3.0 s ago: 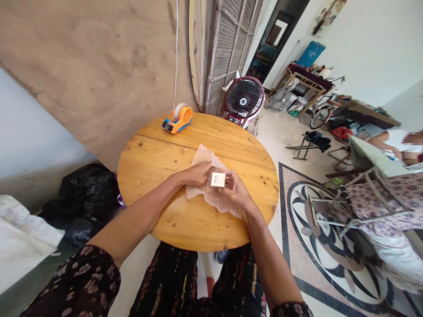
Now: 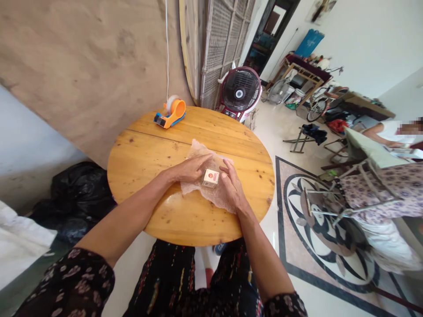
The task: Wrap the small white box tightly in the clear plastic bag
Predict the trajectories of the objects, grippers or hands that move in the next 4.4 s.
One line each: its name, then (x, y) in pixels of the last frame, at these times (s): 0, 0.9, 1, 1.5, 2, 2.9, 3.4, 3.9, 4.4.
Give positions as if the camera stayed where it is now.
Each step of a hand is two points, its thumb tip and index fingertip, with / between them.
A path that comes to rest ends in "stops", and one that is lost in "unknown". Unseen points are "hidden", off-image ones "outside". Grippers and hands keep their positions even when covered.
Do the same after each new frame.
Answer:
clear pinkish plastic bag: (208, 178) (212, 178) (213, 179) (217, 170) (214, 170) (208, 177) (206, 175) (209, 176) (214, 170)
left hand: (199, 172)/(214, 157) (204, 206)/(217, 193) (206, 201)/(213, 195) (211, 181)/(210, 181) (208, 190)/(205, 193) (204, 199)/(202, 201) (201, 201)/(199, 204) (205, 193)/(205, 196) (212, 170)/(209, 172)
right hand: (224, 174)/(224, 159) (233, 168)/(226, 157) (232, 168)/(224, 158) (243, 166)/(229, 160) (236, 167)/(224, 168) (211, 186)/(208, 171) (213, 182)/(209, 169) (212, 182)/(210, 164) (234, 165)/(221, 159)

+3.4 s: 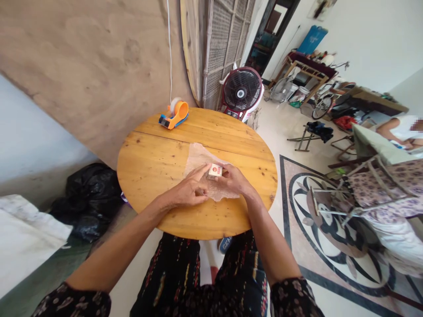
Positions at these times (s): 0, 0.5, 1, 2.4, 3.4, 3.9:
small white box: (215, 171) (215, 172) (215, 169) (214, 170) (210, 169) (205, 168)
clear pinkish plastic bag: (209, 173) (212, 173) (217, 167) (215, 168) (211, 168) (209, 168)
left hand: (204, 196)/(203, 199) (208, 189)/(208, 191) (215, 167)/(212, 169) (212, 164)/(206, 165) (211, 162)/(203, 165) (201, 166)/(199, 167)
right hand: (216, 179)/(212, 167) (215, 178)/(213, 162) (236, 161)/(223, 156) (224, 169)/(224, 169) (211, 176)/(210, 168) (211, 176)/(211, 169)

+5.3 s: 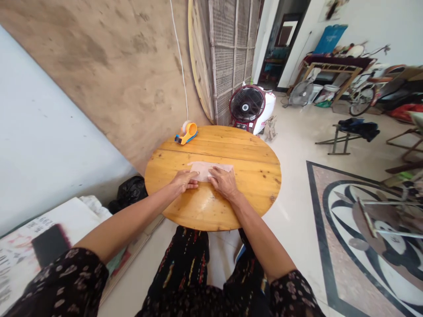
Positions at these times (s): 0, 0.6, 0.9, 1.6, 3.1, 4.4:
clear pinkish plastic bag: (206, 172) (197, 174) (198, 172) (202, 170) (208, 170) (209, 171)
left hand: (200, 173)/(198, 173) (194, 175)/(192, 175) (197, 174)/(196, 174) (201, 172)/(199, 172) (204, 178)/(206, 181) (205, 180)/(209, 180)
right hand: (210, 177)/(209, 171) (200, 181)/(200, 177) (200, 181)/(200, 178) (202, 181)/(201, 174) (211, 184)/(207, 165) (216, 178)/(221, 182)

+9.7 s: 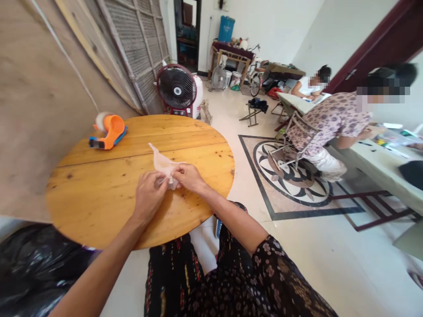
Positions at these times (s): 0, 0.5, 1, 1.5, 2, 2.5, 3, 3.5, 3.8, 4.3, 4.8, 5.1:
clear pinkish plastic bag: (167, 167) (163, 166) (163, 164) (162, 164) (163, 164) (163, 164) (164, 167) (170, 161) (169, 159) (171, 159) stops
left hand: (167, 179)/(166, 178) (164, 178)/(163, 179) (160, 179)/(161, 180) (160, 180)/(162, 180) (163, 180)/(165, 180) (162, 183)/(170, 182) (168, 186)/(170, 186) (165, 176)/(166, 181) (171, 172)/(167, 180) (172, 172)/(176, 164) (174, 172)/(177, 163) (174, 171)/(177, 160)
right hand: (173, 174)/(173, 177) (172, 180)/(167, 180) (169, 181)/(165, 179) (168, 181)/(163, 180) (170, 181)/(167, 183) (169, 183)/(166, 178) (175, 172)/(173, 158) (181, 152)/(184, 156) (177, 149)/(181, 153) (182, 148)/(185, 152) (183, 146)/(188, 152) (181, 147)/(184, 148)

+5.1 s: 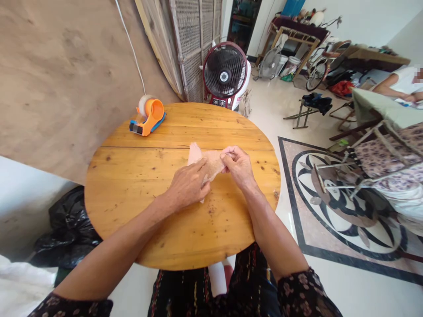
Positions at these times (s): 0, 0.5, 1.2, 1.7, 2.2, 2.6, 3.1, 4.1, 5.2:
clear pinkish plastic bag: (208, 164) (203, 162) (204, 164) (202, 165) (201, 165) (200, 165) (198, 164) (202, 165) (205, 161)
left hand: (206, 180)/(211, 167) (206, 181)/(209, 172) (206, 181)/(212, 168) (206, 180)/(209, 162) (207, 180)/(209, 161) (207, 180)/(208, 162) (207, 180)/(208, 161) (205, 180)/(204, 178) (205, 179)/(204, 176)
right hand: (220, 154)/(223, 155) (219, 162)/(211, 148) (218, 165)/(207, 157) (208, 159)/(207, 161) (206, 158)/(212, 164) (205, 157)/(202, 160) (204, 157)/(201, 150) (207, 154)/(208, 155) (212, 137)/(212, 146)

